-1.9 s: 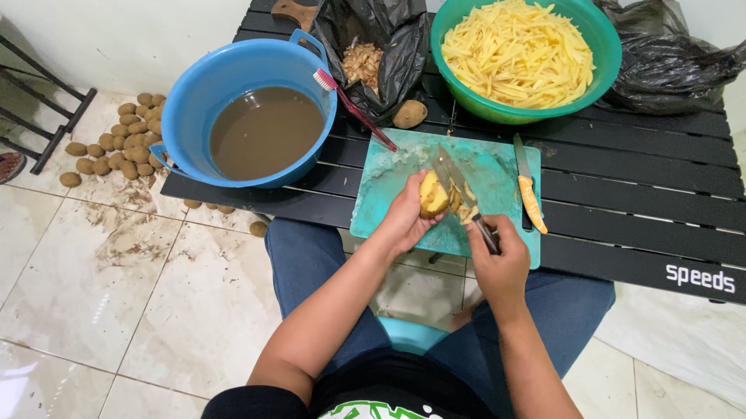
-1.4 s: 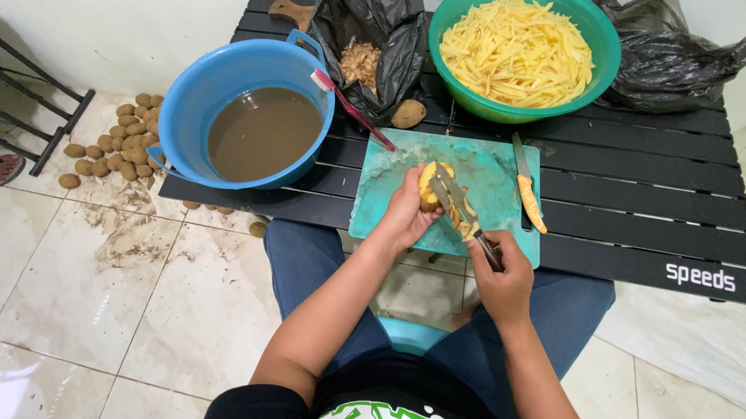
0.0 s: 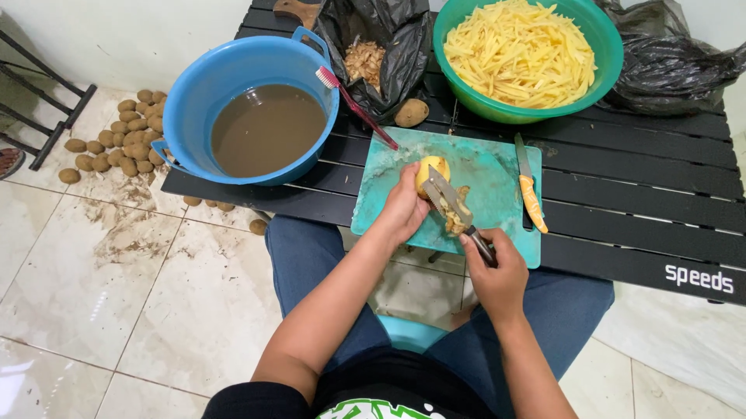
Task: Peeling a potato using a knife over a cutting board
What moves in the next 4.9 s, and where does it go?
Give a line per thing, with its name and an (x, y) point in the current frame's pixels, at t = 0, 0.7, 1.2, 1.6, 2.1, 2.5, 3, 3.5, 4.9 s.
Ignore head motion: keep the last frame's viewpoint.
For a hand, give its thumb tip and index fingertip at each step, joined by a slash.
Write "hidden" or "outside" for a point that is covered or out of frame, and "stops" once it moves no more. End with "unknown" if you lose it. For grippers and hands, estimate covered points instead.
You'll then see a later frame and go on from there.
partly peeled yellow potato: (431, 175) (443, 193) (431, 176) (441, 187) (431, 171) (444, 185) (434, 177) (440, 182) (448, 197)
black-handled metal peeling knife: (462, 216) (478, 181) (462, 210) (476, 184) (459, 205) (484, 171) (467, 199) (478, 179) (484, 184)
left hand: (414, 162)/(433, 168) (426, 177)/(436, 179) (415, 168)/(425, 167) (422, 175)/(432, 173) (413, 165)/(421, 163) (427, 173)/(437, 170) (419, 166)/(430, 163) (422, 168)/(438, 158) (441, 182)/(455, 174)
right hand: (468, 235)/(474, 239) (481, 201)/(490, 209) (467, 230)/(476, 236) (481, 204)/(489, 213) (465, 223)/(472, 231) (488, 193)/(495, 199) (474, 219)/(481, 228) (486, 202)/(492, 210) (489, 205)/(497, 214)

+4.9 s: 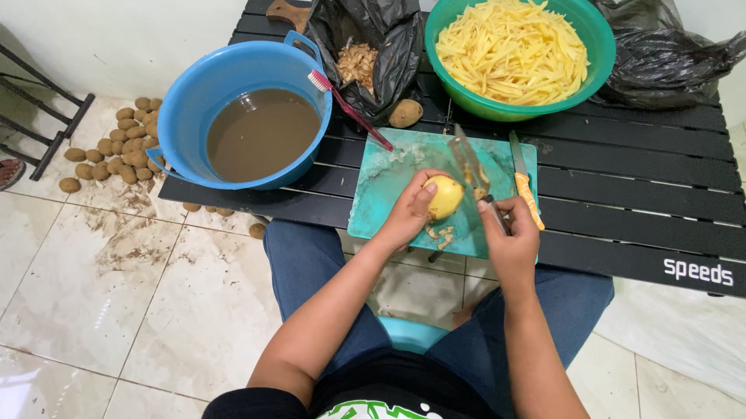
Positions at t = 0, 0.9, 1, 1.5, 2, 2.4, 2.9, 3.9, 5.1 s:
partly peeled yellow potato: (443, 197) (422, 157) (420, 155) (417, 153) (421, 156) (423, 166) (445, 175) (435, 170) (422, 172)
black-handled metal peeling knife: (479, 183) (466, 220) (467, 225) (468, 224) (471, 219) (466, 210) (479, 179) (481, 177) (445, 198)
left hand: (435, 182)/(449, 174) (415, 147)/(406, 144) (413, 145)/(402, 141) (414, 141)/(398, 139) (415, 145)/(400, 145) (408, 145)/(408, 157) (436, 168)/(430, 157) (424, 156)/(425, 155) (411, 145)/(436, 164)
right hand: (485, 204)/(493, 213) (473, 237)/(487, 240) (477, 244)/(489, 244) (479, 246)/(490, 246) (478, 238)/(490, 242) (476, 233)/(481, 233) (459, 204)/(475, 203) (464, 213)/(482, 206) (455, 218)/(456, 217)

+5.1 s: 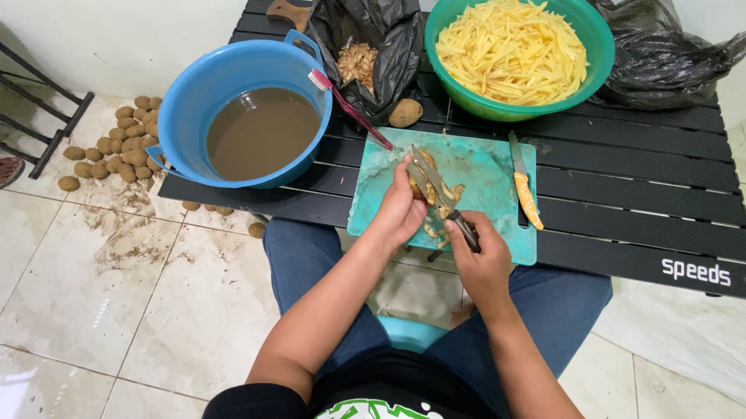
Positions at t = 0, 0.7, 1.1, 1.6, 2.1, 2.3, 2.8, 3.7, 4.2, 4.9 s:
partly peeled yellow potato: (421, 173) (431, 185) (421, 185) (439, 193) (418, 183) (422, 186) (417, 181) (422, 180) (425, 178) (424, 172)
black-handled metal peeling knife: (444, 200) (462, 181) (447, 198) (462, 171) (451, 199) (451, 192) (453, 196) (445, 198) (459, 192) (450, 203)
left hand: (410, 147)/(435, 166) (422, 167)/(438, 182) (414, 163)/(429, 175) (431, 175)/(435, 183) (414, 160)/(424, 172) (418, 164)/(427, 169) (411, 161)/(424, 172) (417, 166)/(415, 162) (417, 167)/(418, 167) (411, 160)/(419, 158)
right hand: (454, 220)/(455, 219) (472, 200)/(470, 206) (455, 217)/(456, 220) (469, 190)/(474, 193) (461, 219)/(461, 223) (461, 211)/(461, 216) (459, 216)/(466, 216) (455, 218)/(455, 220) (467, 211)/(464, 216) (457, 223)/(461, 224)

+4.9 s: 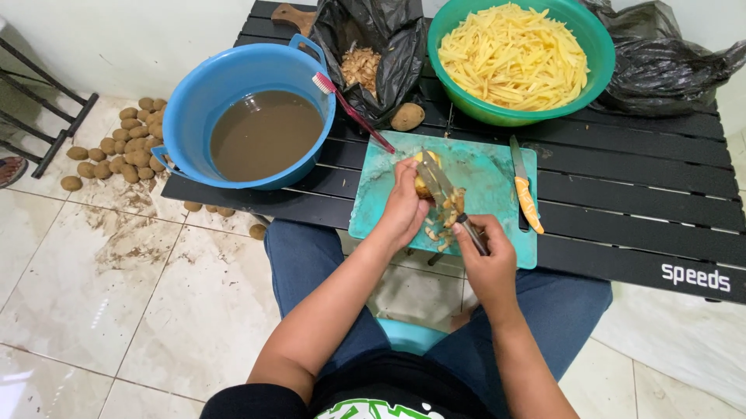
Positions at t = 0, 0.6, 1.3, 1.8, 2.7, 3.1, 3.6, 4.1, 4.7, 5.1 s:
partly peeled yellow potato: (427, 175) (444, 193) (430, 184) (418, 183) (419, 193) (436, 196) (422, 186) (433, 191) (434, 199) (421, 185)
black-handled metal peeling knife: (452, 205) (474, 177) (462, 193) (459, 209) (453, 218) (465, 187) (450, 215) (464, 192) (463, 196) (457, 218)
left hand: (414, 162)/(422, 160) (434, 183)/(442, 174) (423, 174)/(427, 167) (410, 166)/(424, 157) (404, 176)/(419, 172) (425, 181)/(438, 178) (413, 170)/(424, 160) (419, 176)/(433, 166) (427, 182)/(439, 175) (412, 171)/(423, 162)
right hand: (459, 225)/(463, 227) (481, 200)/(485, 201) (466, 216)/(475, 216) (464, 228)/(471, 225) (460, 234)/(468, 231) (469, 211)/(480, 211) (459, 232)/(461, 233) (469, 217)/(477, 218) (466, 217)/(471, 218) (464, 239)/(471, 237)

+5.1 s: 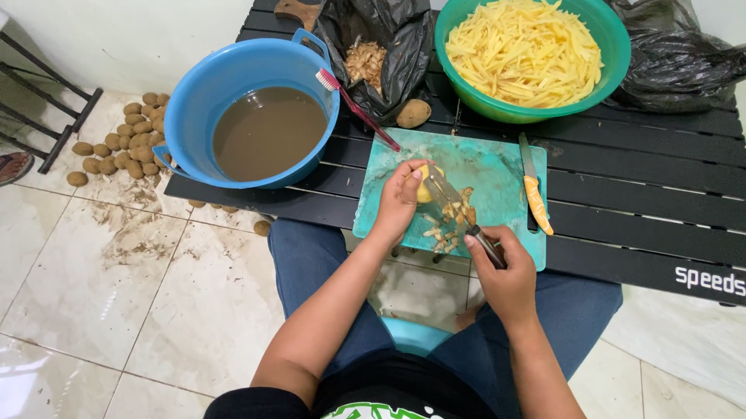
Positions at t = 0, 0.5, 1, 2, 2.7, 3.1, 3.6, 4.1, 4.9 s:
black-handled metal peeling knife: (464, 218) (477, 196) (468, 200) (453, 204) (456, 203) (458, 208) (467, 191) (454, 211) (454, 212)
left hand: (419, 169)/(430, 160) (425, 173)/(438, 165) (424, 173)/(434, 165) (410, 160)/(424, 154) (420, 166)/(420, 169) (418, 159)/(423, 165) (428, 169)/(443, 172) (413, 160)/(432, 165) (412, 157)/(432, 167)
right hand: (471, 239)/(479, 238) (481, 216)/(488, 217) (472, 221)/(480, 221) (458, 224)/(463, 227) (460, 220)/(469, 221) (463, 225)/(471, 224) (471, 211)/(478, 211) (462, 227)/(470, 226) (461, 226)/(469, 225)

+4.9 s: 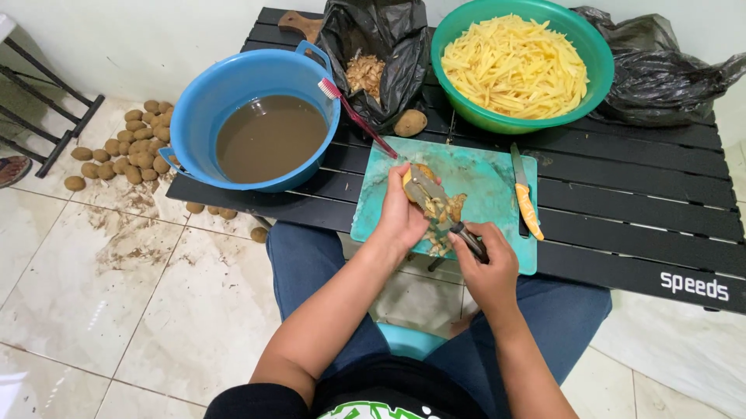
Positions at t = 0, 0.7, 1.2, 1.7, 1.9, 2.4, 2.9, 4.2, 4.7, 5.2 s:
partly peeled yellow potato: (418, 183) (419, 188) (426, 182) (421, 186) (421, 185) (405, 183) (404, 179) (419, 181) (415, 187) (432, 236)
black-handled metal peeling knife: (448, 216) (452, 205) (444, 216) (443, 202) (441, 200) (435, 205) (440, 193) (441, 209) (442, 195) (450, 153)
left hand: (408, 164)/(426, 175) (412, 168)/(428, 170) (410, 161)/(439, 172) (411, 162)/(435, 169) (407, 159)/(436, 166) (396, 159)/(420, 162) (389, 158)/(408, 163) (405, 166)/(423, 166) (400, 168)/(415, 165) (402, 164)/(421, 159)
right hand: (455, 230)/(462, 229) (455, 223)/(464, 222) (451, 233)/(460, 234) (447, 222)/(458, 224) (448, 221)/(454, 224) (445, 223)/(451, 225) (445, 213)/(452, 217) (447, 227)/(454, 228) (449, 213)/(454, 216) (450, 177)/(455, 186)

